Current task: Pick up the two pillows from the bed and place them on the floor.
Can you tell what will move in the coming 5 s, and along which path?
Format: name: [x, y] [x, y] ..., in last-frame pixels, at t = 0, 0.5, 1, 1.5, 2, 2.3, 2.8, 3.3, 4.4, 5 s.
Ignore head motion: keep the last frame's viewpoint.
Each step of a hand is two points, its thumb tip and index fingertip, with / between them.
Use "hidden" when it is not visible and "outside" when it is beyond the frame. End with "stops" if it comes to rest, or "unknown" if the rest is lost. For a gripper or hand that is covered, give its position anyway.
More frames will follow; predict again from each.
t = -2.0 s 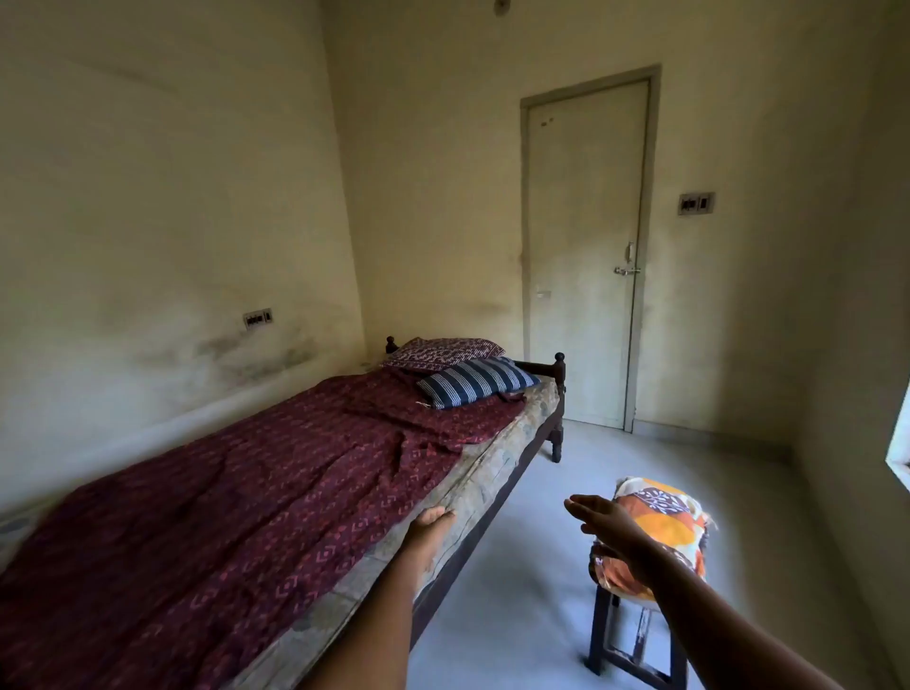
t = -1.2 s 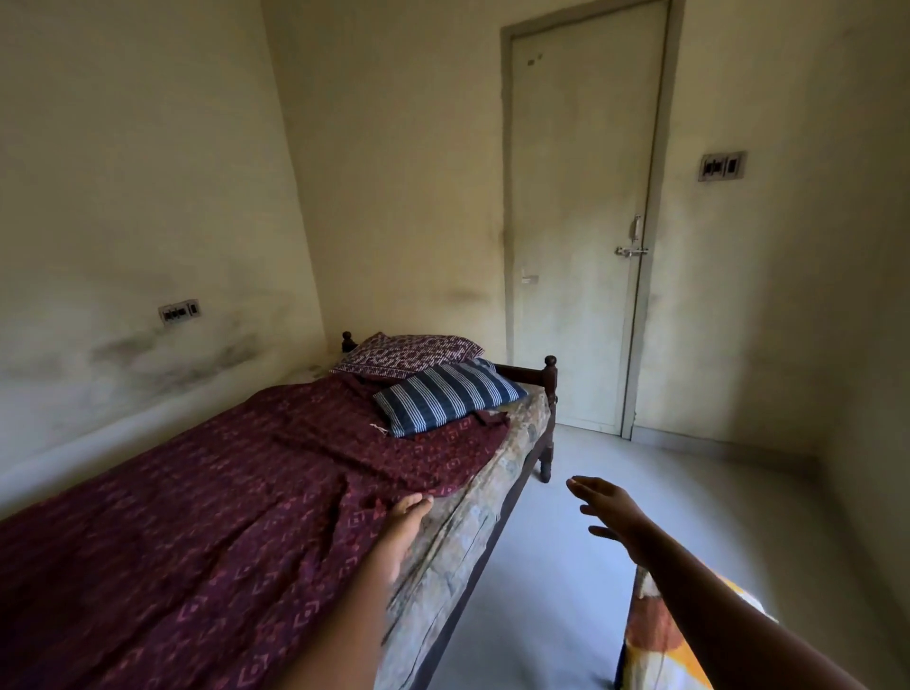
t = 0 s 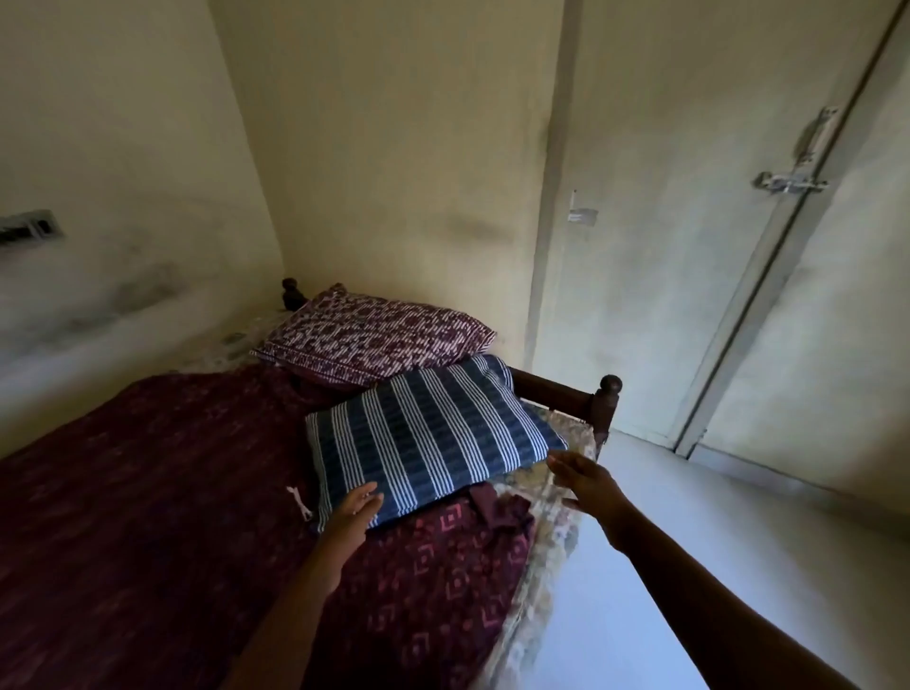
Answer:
blue striped pillow: [427, 440] [427, 440] [427, 440] [427, 440] [429, 444] [432, 460] [440, 441] [545, 465] [859, 569] [838, 609]
maroon and white floral pillow: [373, 339] [373, 339] [373, 339] [376, 338] [383, 345] [393, 352] [463, 359] [587, 375] [812, 414] [753, 445]
left hand: [379, 497]/[377, 488] [399, 414]/[397, 405] [402, 393]/[394, 386] [400, 399]/[395, 395] [399, 387]/[386, 391] [406, 398]/[393, 409] [459, 379]/[431, 391] [619, 412]/[578, 409] outside outside
right hand: [548, 462]/[543, 457] [498, 397]/[494, 393] [464, 355]/[460, 354] [425, 333]/[449, 353] [433, 350]/[452, 367] [436, 355]/[456, 374] [494, 354]/[510, 358] [625, 375]/[626, 371] outside outside

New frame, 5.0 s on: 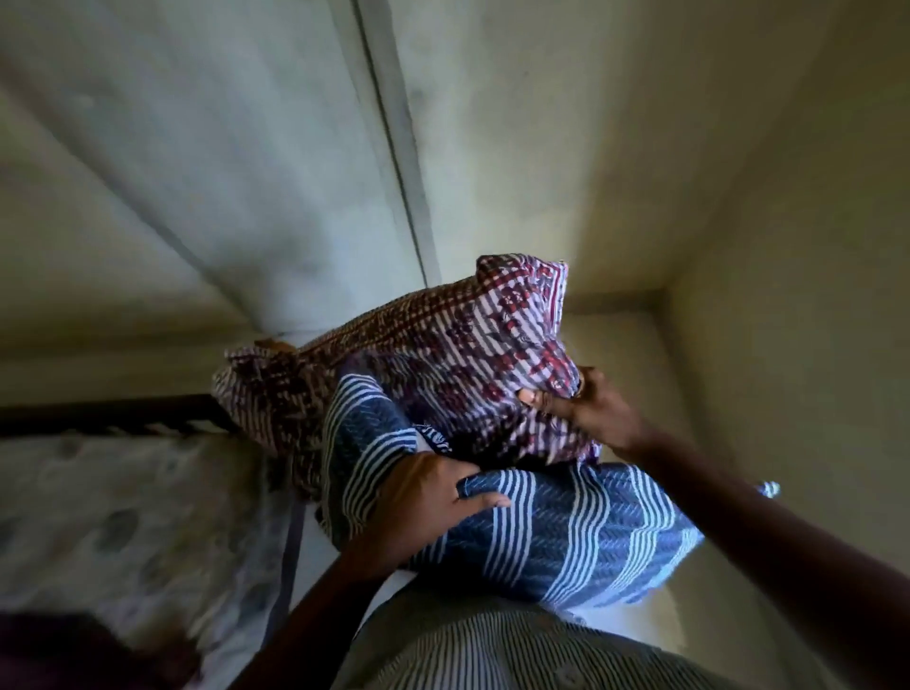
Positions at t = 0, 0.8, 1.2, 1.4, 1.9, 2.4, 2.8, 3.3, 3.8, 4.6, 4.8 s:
blue striped pillow: [498, 526] outside outside outside [289, 644] [593, 550] [651, 504] [652, 491] stops
maroon and white floral pillow: [419, 363] [327, 444] [252, 459] [256, 481] [256, 481] [256, 481] [256, 481] [256, 481] [245, 547] [252, 544] [255, 560]
left hand: [515, 493]/[457, 496] outside outside outside outside [619, 501]/[593, 479] [743, 466]/[743, 443] [520, 465]/[523, 449] [229, 439]/[204, 430] [220, 452]/[215, 446] [234, 456]/[228, 445]
right hand: [518, 398]/[520, 391] [211, 579]/[238, 538] [15, 633]/[42, 595] [35, 649]/[44, 616] outside/[276, 638] [613, 542]/[635, 539] [749, 496]/[749, 480] [574, 453]/[563, 446] [264, 373]/[264, 366] [220, 383]/[215, 380] [295, 394]/[292, 391]

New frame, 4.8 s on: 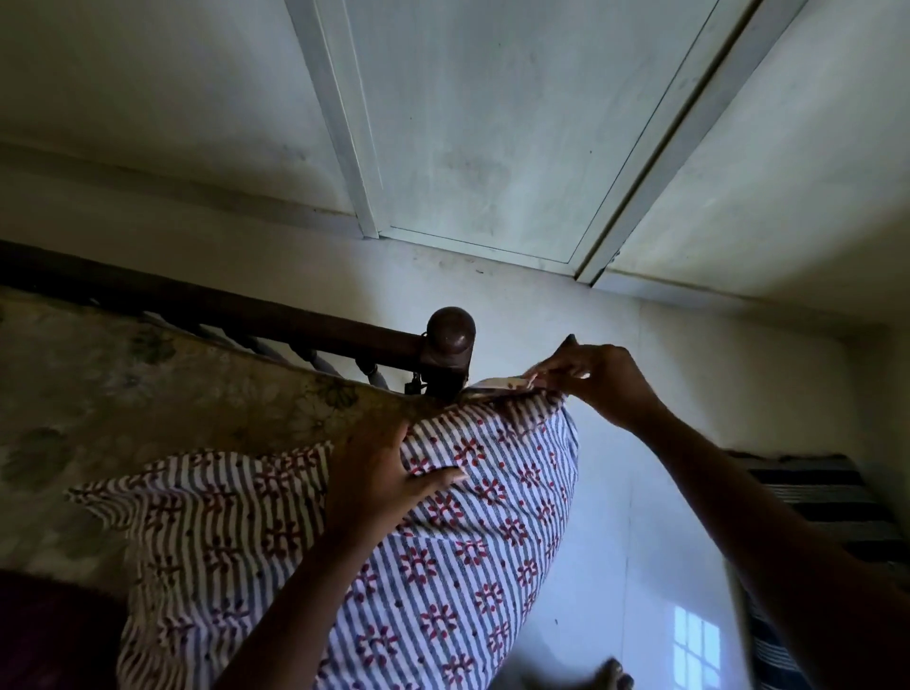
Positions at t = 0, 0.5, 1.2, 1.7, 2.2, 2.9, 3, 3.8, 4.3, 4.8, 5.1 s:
maroon and white floral pillow: [363, 548] [351, 565] [407, 540] [602, 649] outside outside outside [784, 553] [778, 560] [788, 563] [809, 562]
left hand: [471, 477]/[415, 427] [444, 487]/[411, 446] [397, 675]/[321, 605] outside outside outside outside outside [813, 638]/[775, 621] [806, 552]/[768, 540] [841, 539]/[812, 530]
right hand: [546, 383]/[537, 375] [516, 506]/[505, 480] [423, 597]/[426, 526] outside outside outside outside outside outside [832, 635]/[842, 609] [849, 629]/[864, 608]

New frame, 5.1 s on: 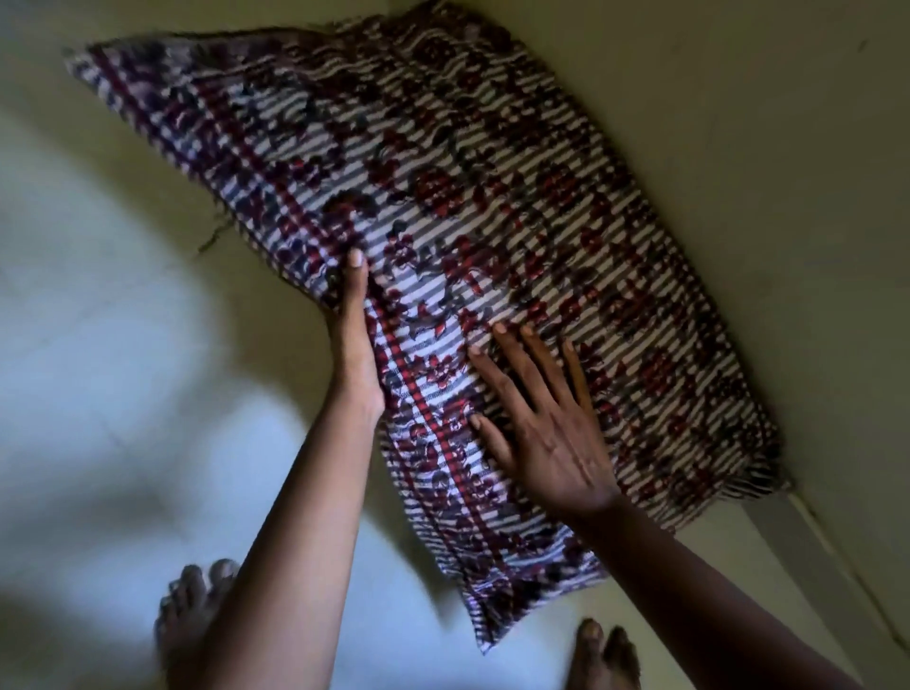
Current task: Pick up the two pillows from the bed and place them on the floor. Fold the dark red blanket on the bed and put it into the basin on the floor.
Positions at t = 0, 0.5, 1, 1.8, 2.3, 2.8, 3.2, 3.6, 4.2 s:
maroon and white floral pillow: [476, 292] [453, 306] stops
left hand: [360, 264]/[378, 269] [154, 476]/[188, 457] unknown
right hand: [472, 411]/[477, 350] [398, 488]/[396, 476] unknown

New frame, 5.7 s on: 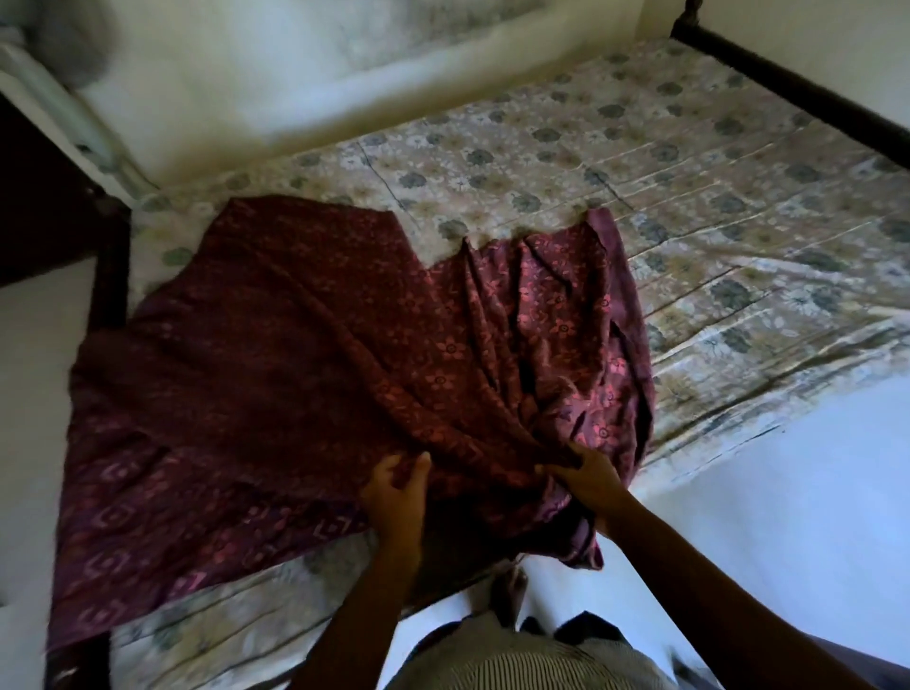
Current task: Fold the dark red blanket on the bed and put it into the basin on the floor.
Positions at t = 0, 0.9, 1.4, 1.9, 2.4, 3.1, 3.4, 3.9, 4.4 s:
dark red blanket: [348, 391] [410, 399] [427, 389] [467, 406] [453, 420] [521, 407] [533, 443] hidden hidden
left hand: [428, 456]/[411, 455] [516, 436]/[516, 429] [478, 376]/[448, 368] [551, 523]/[569, 515] [427, 451]/[403, 461] [522, 563]/[533, 526] [526, 470]/[507, 419] outside outside
right hand: [537, 471]/[541, 443] [541, 480]/[553, 464] [553, 494]/[570, 475] [542, 460]/[548, 455] [544, 491]/[563, 472] [524, 495]/[550, 503] [556, 540]/[576, 530] outside outside

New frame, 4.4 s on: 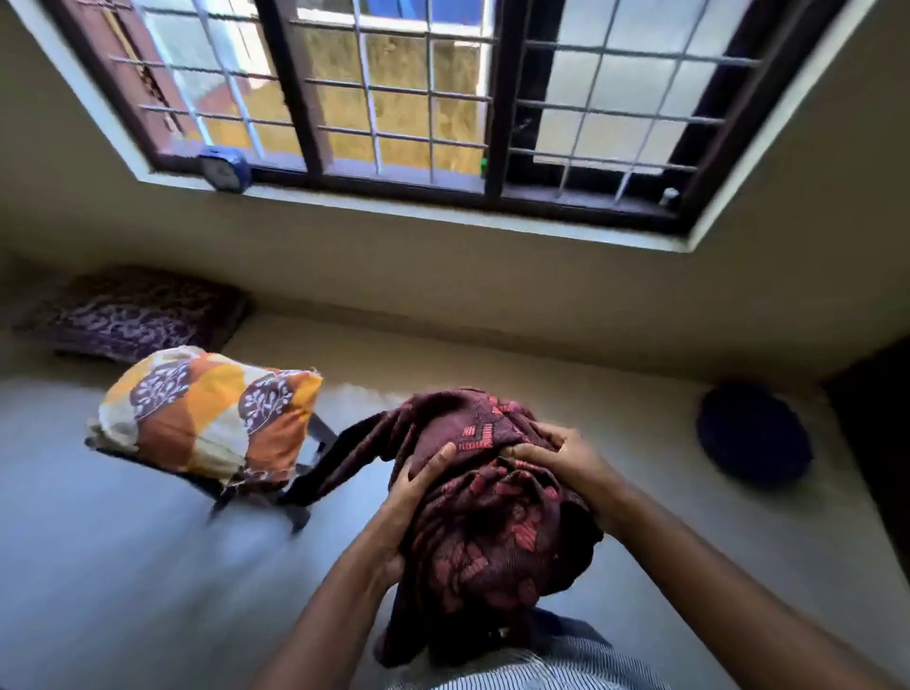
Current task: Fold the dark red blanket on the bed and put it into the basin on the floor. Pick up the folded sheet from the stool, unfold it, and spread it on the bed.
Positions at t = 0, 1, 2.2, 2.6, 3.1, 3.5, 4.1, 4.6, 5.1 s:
dark red blanket: [483, 512] outside [832, 393] [767, 421] [770, 418] [773, 411] [774, 417] [774, 417] hidden
left hand: [459, 454]/[461, 447] outside [837, 372]/[805, 377] [755, 428]/[732, 416] [722, 448]/[703, 450] [751, 422]/[741, 416] [765, 414]/[754, 412] [788, 410]/[777, 414] [718, 542]/[707, 535]
right hand: [502, 453]/[500, 435] outside [845, 376]/[842, 380] [758, 446]/[755, 435] [762, 439]/[754, 426] [757, 421]/[758, 408] [795, 424]/[786, 414] [860, 424]/[840, 421] [708, 405]/[694, 414]

